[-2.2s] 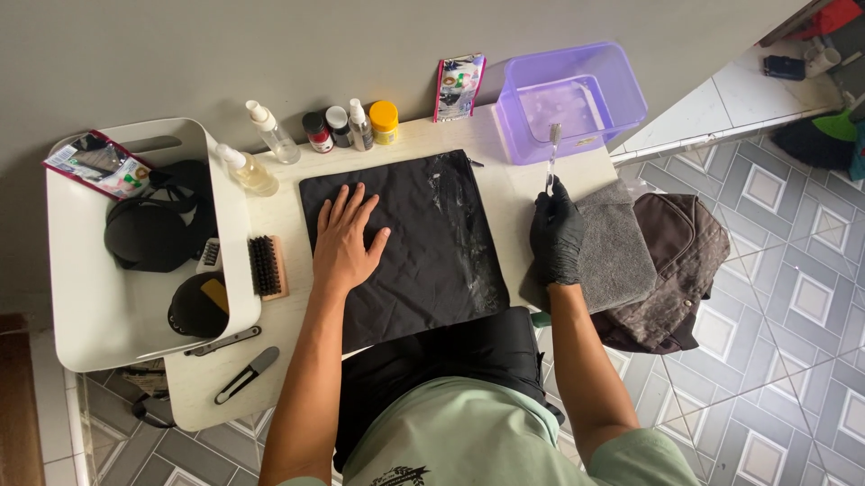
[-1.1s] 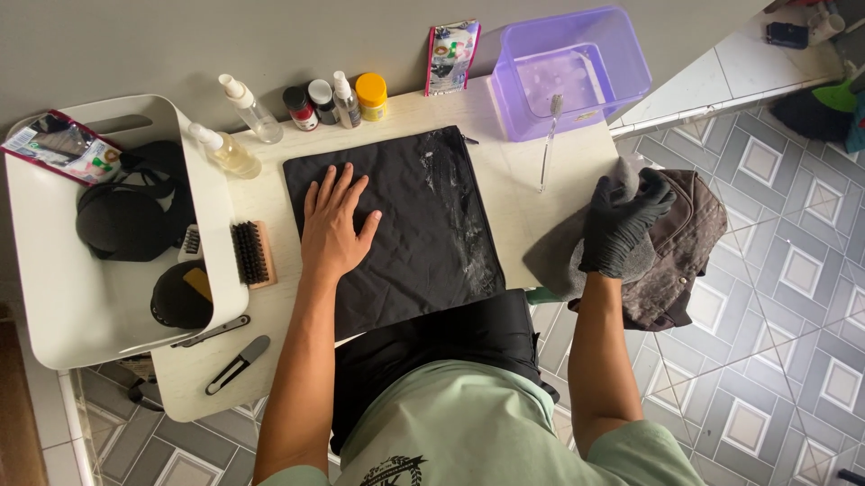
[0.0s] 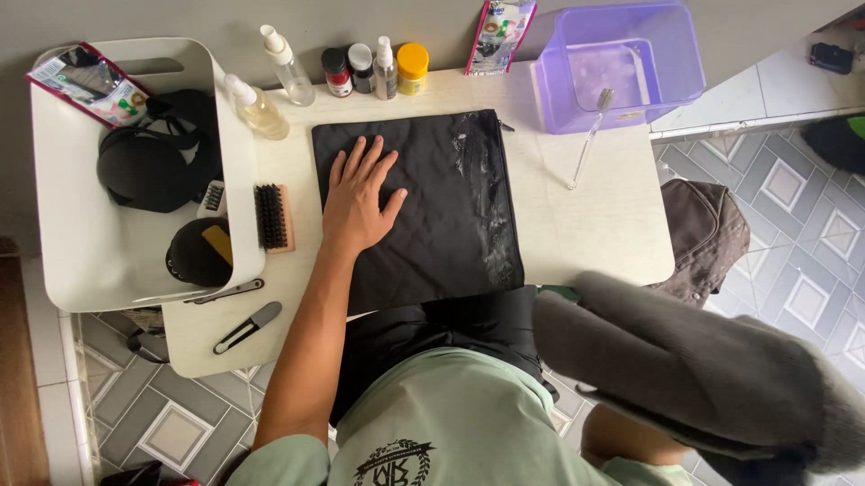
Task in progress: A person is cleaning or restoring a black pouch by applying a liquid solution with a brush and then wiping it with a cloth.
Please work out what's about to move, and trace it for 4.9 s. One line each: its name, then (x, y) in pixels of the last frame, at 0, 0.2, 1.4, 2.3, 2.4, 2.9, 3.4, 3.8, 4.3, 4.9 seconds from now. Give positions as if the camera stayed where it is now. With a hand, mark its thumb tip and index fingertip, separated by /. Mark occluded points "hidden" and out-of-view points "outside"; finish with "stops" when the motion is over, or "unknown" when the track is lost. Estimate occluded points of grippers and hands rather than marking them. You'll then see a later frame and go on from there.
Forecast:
gray microfiber cloth: (696, 364) (547, 310) (475, 218) (494, 250) (498, 256) (516, 285) (516, 300) (519, 304) (565, 312) (770, 310)
left hand: (405, 191)/(395, 155) (404, 191)/(395, 153) (403, 191)/(397, 155) (405, 191)/(394, 151) (405, 191)/(394, 151) (407, 191)/(396, 151) (404, 185)/(399, 155) (495, 299)/(486, 282) (559, 335)/(554, 322) (662, 335)/(666, 321)
right hand: (522, 229)/(539, 191) (482, 240)/(498, 186) (435, 160)/(454, 118) (456, 237)/(470, 189) (460, 250)/(472, 201) (485, 301)/(482, 257) (484, 323)/(480, 284) (506, 325)/(510, 279) (588, 321)/(591, 301) (858, 288)/outside

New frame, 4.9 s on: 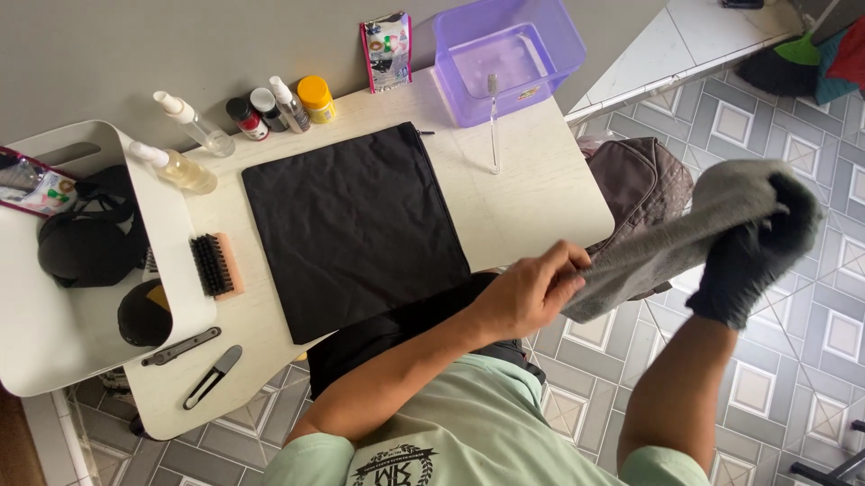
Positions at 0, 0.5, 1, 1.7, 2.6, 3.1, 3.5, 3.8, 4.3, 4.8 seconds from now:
clear toothbrush: (493, 124) (493, 124) (493, 124) (493, 124) (504, 74) (502, 63) (501, 55) (500, 50) (521, 62) (527, 88)
gray microfiber cloth: (683, 236) (548, 213) (550, 215) (515, 211) (493, 220) stops
left hand: (582, 284)/(583, 269) (503, 252)/(506, 237) (505, 251)/(509, 235) (440, 244)/(440, 227) (329, 247)/(294, 218) stops
right hand: (753, 196)/(772, 176) (572, 181)/(585, 153) (569, 161)/(566, 154) (542, 165)/(555, 140) (529, 93)/(519, 74) (500, 67)/(495, 58) (500, 67)/(494, 56) (513, 57)/(507, 50) (547, 81)/(532, 58) (548, 111)/(536, 89)

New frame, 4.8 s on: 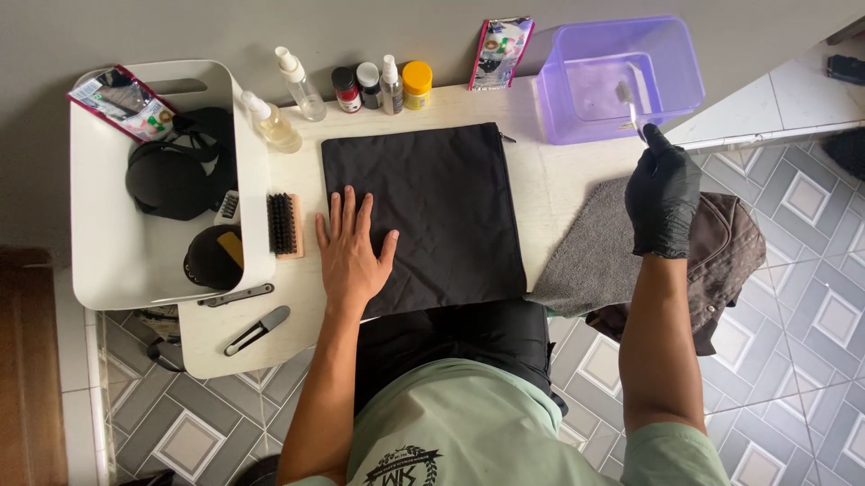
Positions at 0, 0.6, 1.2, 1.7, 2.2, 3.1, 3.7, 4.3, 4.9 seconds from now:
clear toothbrush: (637, 120) (611, 133) (495, 167) (496, 145) (492, 139) (486, 145) (485, 193) (624, 73) (615, 82)
right hand: (651, 148)/(644, 123) (630, 160)/(623, 133) (517, 173)/(508, 164) (513, 150)/(507, 140) (506, 143)/(499, 135) (502, 155)/(491, 144) (509, 191)/(497, 183) (640, 82)/(630, 74) (633, 84)/(623, 82)

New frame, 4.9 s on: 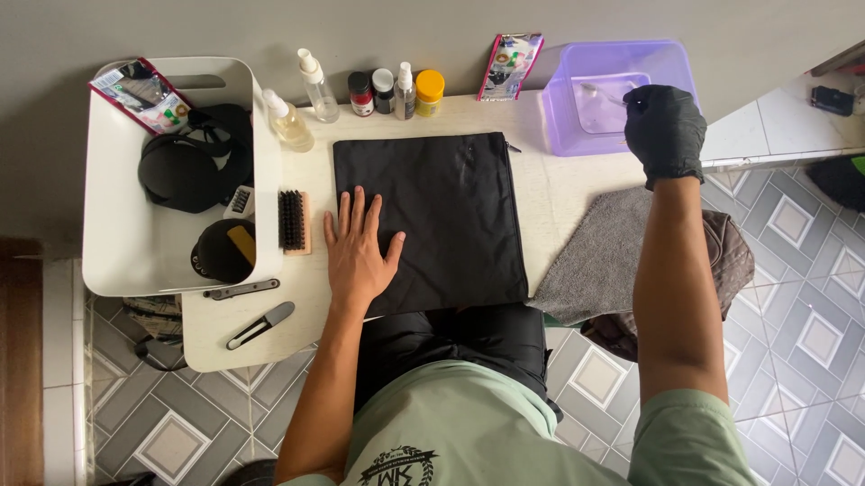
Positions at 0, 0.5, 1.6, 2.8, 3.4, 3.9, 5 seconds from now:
clear toothbrush: (618, 100) (602, 118) (491, 190) (496, 203) (502, 161) (491, 226) (612, 113)
right hand: (635, 102)/(626, 101) (612, 120)/(595, 115) (516, 190)/(506, 185) (513, 200)/(506, 192) (515, 166)/(510, 160) (513, 223)/(508, 220) (643, 114)/(621, 110)

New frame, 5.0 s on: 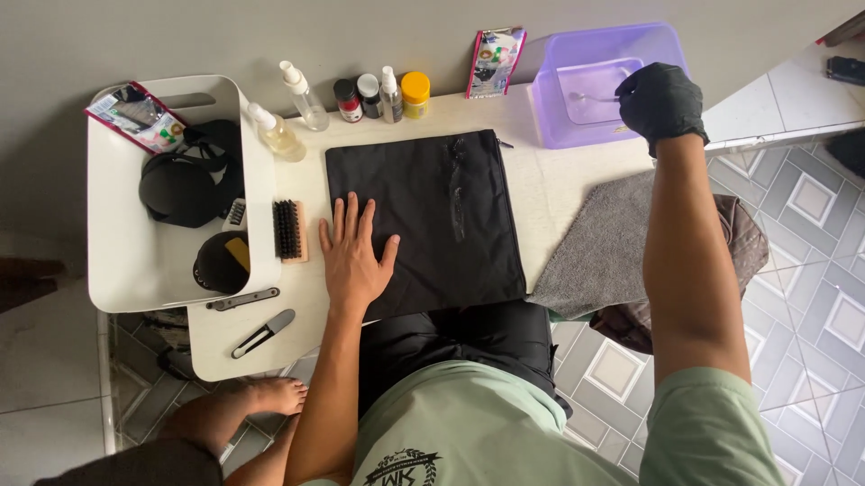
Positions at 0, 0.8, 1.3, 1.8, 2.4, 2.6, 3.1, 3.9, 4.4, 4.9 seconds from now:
clear toothbrush: (604, 100) (506, 225) (502, 206) (498, 144) (488, 188) (486, 142) (487, 195) (613, 103) (601, 102) (528, 171)
right hand: (635, 98)/(613, 96) (529, 222)/(520, 214) (524, 208)/(517, 201) (514, 153)/(507, 144) (513, 193)/(504, 183) (502, 151)/(495, 140) (509, 196)/(502, 189) (637, 118)/(623, 105) (626, 104)/(608, 100) (561, 180)/(543, 164)

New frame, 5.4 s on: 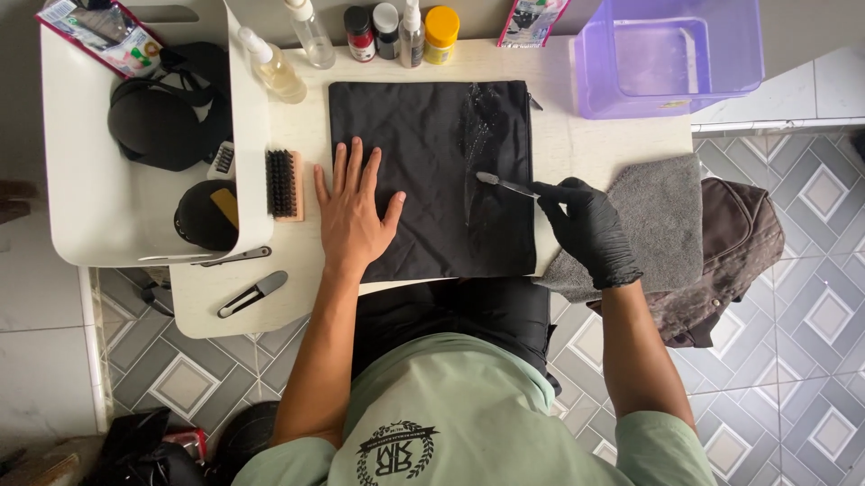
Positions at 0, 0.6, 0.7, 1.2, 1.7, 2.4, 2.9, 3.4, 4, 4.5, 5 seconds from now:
clear toothbrush: (518, 189) (506, 258) (516, 210) (520, 269) (509, 241) (535, 207) (525, 209) (532, 159) (511, 236) (514, 258) (514, 206)
right hand: (541, 202)/(530, 195) (539, 259)/(528, 254) (544, 221)/(533, 216) (550, 277)/(535, 264) (533, 253)/(522, 245) (566, 217)/(554, 204) (555, 210)/(545, 199) (557, 166)/(553, 155) (542, 245)/(533, 232) (543, 262)/(536, 248) (536, 204)/(531, 196)

